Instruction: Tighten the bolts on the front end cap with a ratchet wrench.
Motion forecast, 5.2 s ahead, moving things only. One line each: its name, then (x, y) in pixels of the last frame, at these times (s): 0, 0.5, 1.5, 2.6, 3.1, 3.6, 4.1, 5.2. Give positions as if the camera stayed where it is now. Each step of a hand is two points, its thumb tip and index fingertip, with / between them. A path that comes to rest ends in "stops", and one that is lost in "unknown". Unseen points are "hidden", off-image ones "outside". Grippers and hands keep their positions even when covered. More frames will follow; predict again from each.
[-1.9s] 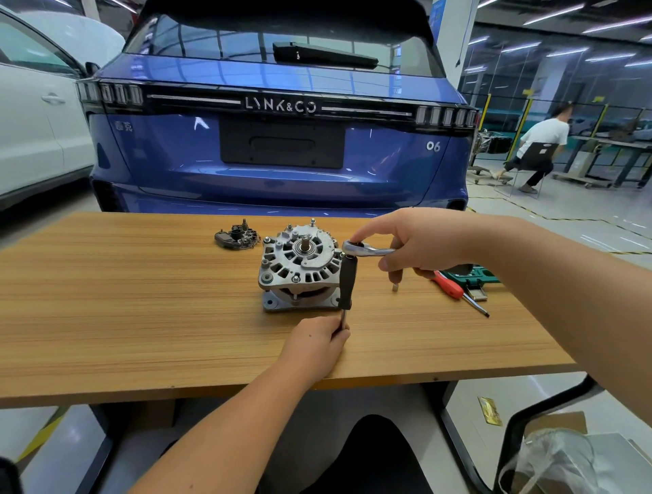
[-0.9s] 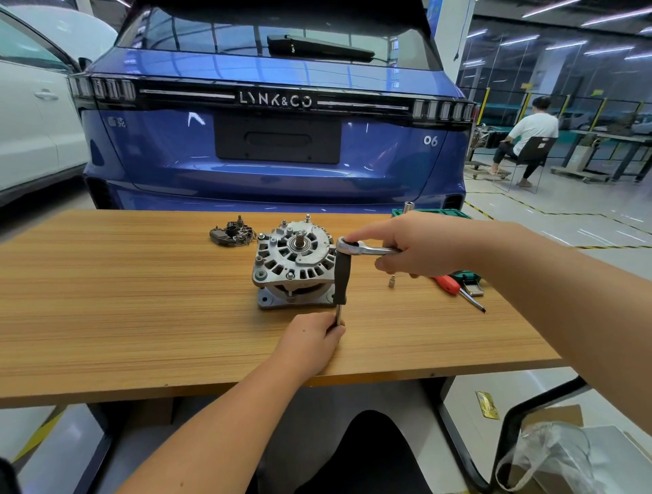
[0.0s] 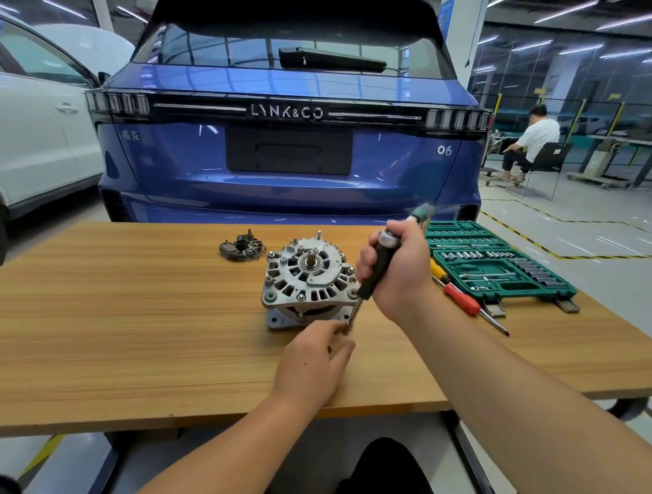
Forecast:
green-handled ratchet wrench: (407, 222) (407, 147) (392, 152) (393, 151) (403, 159) (402, 160) (403, 157) (396, 158)
black-handled socket driver: (371, 282) (367, 216) (362, 217) (361, 211) (366, 221) (365, 223) (365, 224) (359, 228)
left hand: (353, 339)/(349, 320) (317, 304)/(318, 298) (330, 245)/(328, 248) (328, 238)/(327, 245) (322, 247)/(326, 246) (286, 236)/(275, 246) (368, 240)/(368, 241) (366, 250)/(355, 267)
right hand: (382, 225)/(373, 242) (372, 160)/(368, 176) (362, 163)/(356, 182) (366, 151)/(356, 172) (375, 164)/(362, 187) (373, 166)/(362, 189) (372, 166)/(360, 185) (374, 172)/(365, 183)

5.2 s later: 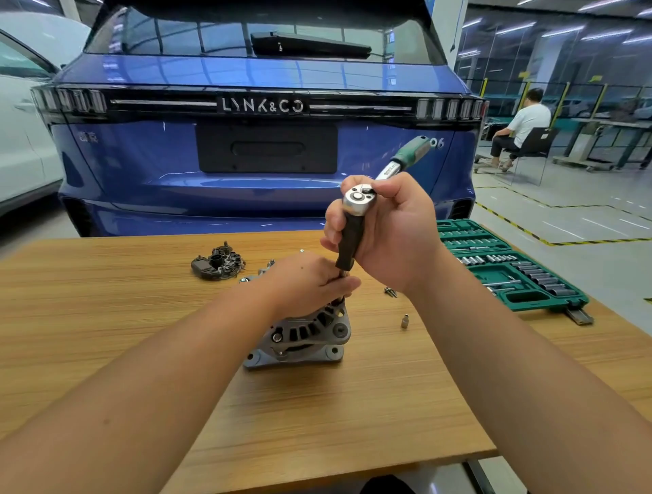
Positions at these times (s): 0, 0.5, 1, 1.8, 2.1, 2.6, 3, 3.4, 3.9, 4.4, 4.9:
green-handled ratchet wrench: (390, 170) (395, 163) (380, 232) (355, 155) (433, 186) (353, 230) (344, 200) (355, 150) (431, 183) (412, 207) (364, 148)
black-handled socket driver: (347, 253) (352, 251) (342, 249) (362, 242) (356, 243) (359, 249) (363, 236) (372, 230) (358, 223) (363, 225) (374, 230)
silver alternator: (298, 316) (299, 316) (299, 316) (304, 315) (306, 320) (306, 320) (311, 316) (316, 312) stops
left hand: (356, 274)/(344, 293) (358, 272)/(348, 294) (348, 272)/(341, 293) (358, 269)/(346, 279) (358, 272)/(345, 283) (348, 277)/(348, 280) (360, 265)/(356, 279) (360, 261)/(352, 274) (359, 257)/(357, 271) (360, 258)/(357, 273) (364, 263)/(357, 275)
right hand: (363, 189)/(351, 202) (356, 182)/(355, 192) (335, 204)/(321, 189) (350, 179)/(346, 184) (378, 171)/(387, 178) (363, 206)/(339, 183) (354, 197)/(336, 156) (357, 171)/(358, 190) (376, 159)/(360, 158) (391, 176)/(365, 164) (379, 165)/(380, 152)

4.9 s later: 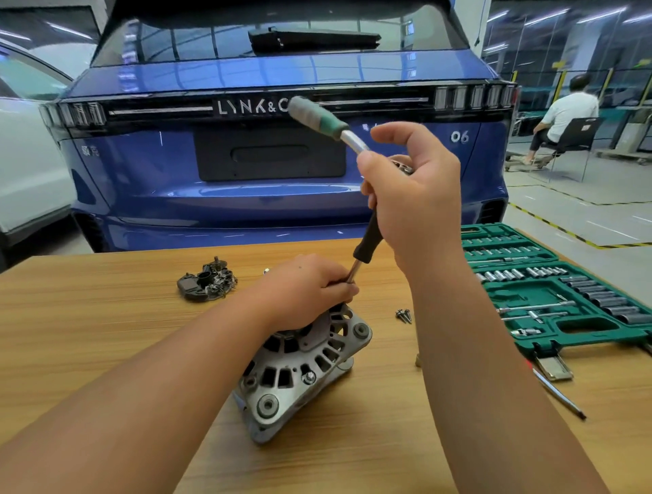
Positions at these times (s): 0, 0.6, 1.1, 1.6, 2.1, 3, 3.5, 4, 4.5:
green-handled ratchet wrench: (346, 135) (428, 179) (306, 183) (377, 138) (410, 198) (388, 141) (397, 198) (344, 133) (450, 182)
black-handled socket driver: (368, 244) (348, 232) (356, 240) (354, 235) (346, 235) (347, 237) (341, 234) (364, 238) (355, 232)
right hand: (367, 157)/(368, 140) (350, 170)/(341, 149) (351, 161)/(357, 139) (367, 164)/(352, 148) (350, 180)/(329, 152) (351, 163)/(359, 151) (338, 187)/(321, 153) (360, 149)/(371, 147) (354, 165)/(356, 159)

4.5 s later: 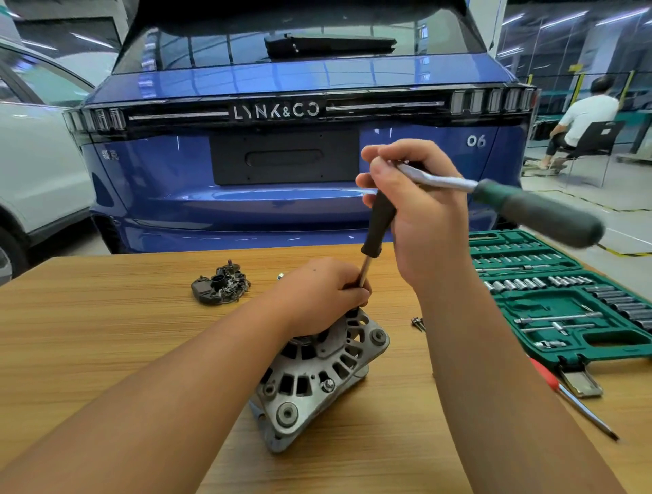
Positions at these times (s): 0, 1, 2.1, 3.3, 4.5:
green-handled ratchet wrench: (477, 188) (320, 153) (454, 194) (482, 179) (321, 171)
right hand: (375, 170)/(378, 164) (366, 161)/(386, 145) (375, 198)/(354, 147) (378, 165)/(384, 156) (366, 179)/(372, 145)

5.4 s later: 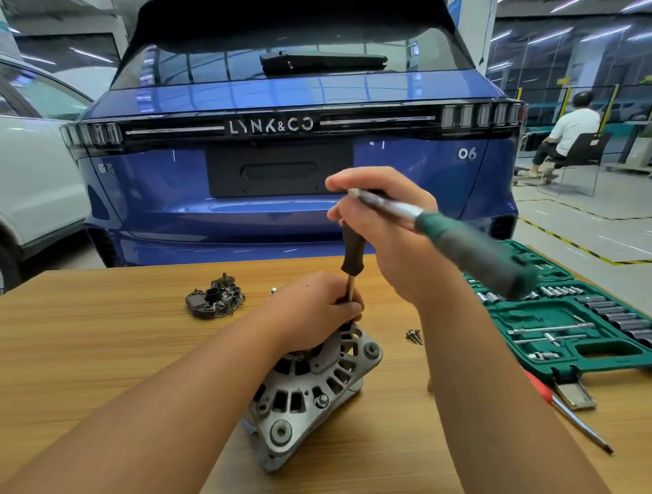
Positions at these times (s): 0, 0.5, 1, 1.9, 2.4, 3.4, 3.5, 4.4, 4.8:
green-handled ratchet wrench: (426, 222) (415, 270) (374, 151) (430, 261) (382, 163) (325, 165) (369, 155) (462, 230) (317, 193)
black-handled socket driver: (354, 256) (361, 262) (379, 257) (367, 261) (368, 252) (374, 256) (379, 261) (357, 257) (368, 259)
right hand: (345, 202)/(332, 186) (387, 217)/(362, 181) (395, 175)/(384, 178) (402, 220)/(383, 184) (393, 173)/(371, 175) (369, 177)/(383, 155) (378, 172)/(389, 157) (412, 192)/(359, 166) (360, 192)/(361, 164)

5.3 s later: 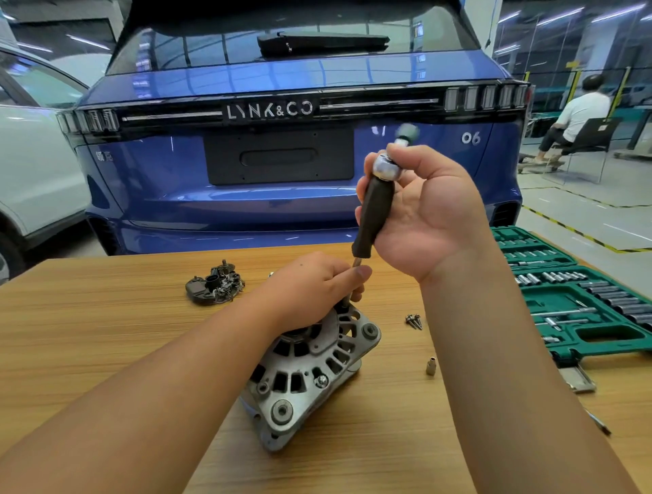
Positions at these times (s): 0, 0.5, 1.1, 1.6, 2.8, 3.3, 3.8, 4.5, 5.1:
green-handled ratchet wrench: (398, 146) (424, 212) (359, 138) (439, 155) hidden hidden (301, 255) (235, 183) (363, 279)
black-handled socket driver: (367, 236) (365, 238) (384, 249) (372, 253) (307, 327) (284, 286) (302, 289) (332, 295) (314, 286)
silver alternator: (310, 360) (311, 358) (309, 360) (297, 367) (255, 395) (254, 396) (259, 396) (267, 390) (269, 381)
left hand: (369, 262)/(363, 295) (366, 269)/(361, 298) (373, 284)/(358, 308) (371, 298)/(366, 316) (320, 411)/(321, 396) (318, 353)/(324, 355) (328, 345)/(334, 353) (338, 338)/(337, 346) (336, 332)/(337, 337)
right hand: (381, 155)/(374, 159) (403, 204)/(359, 158) (389, 160)/(375, 148) (401, 163)/(403, 157) unknown

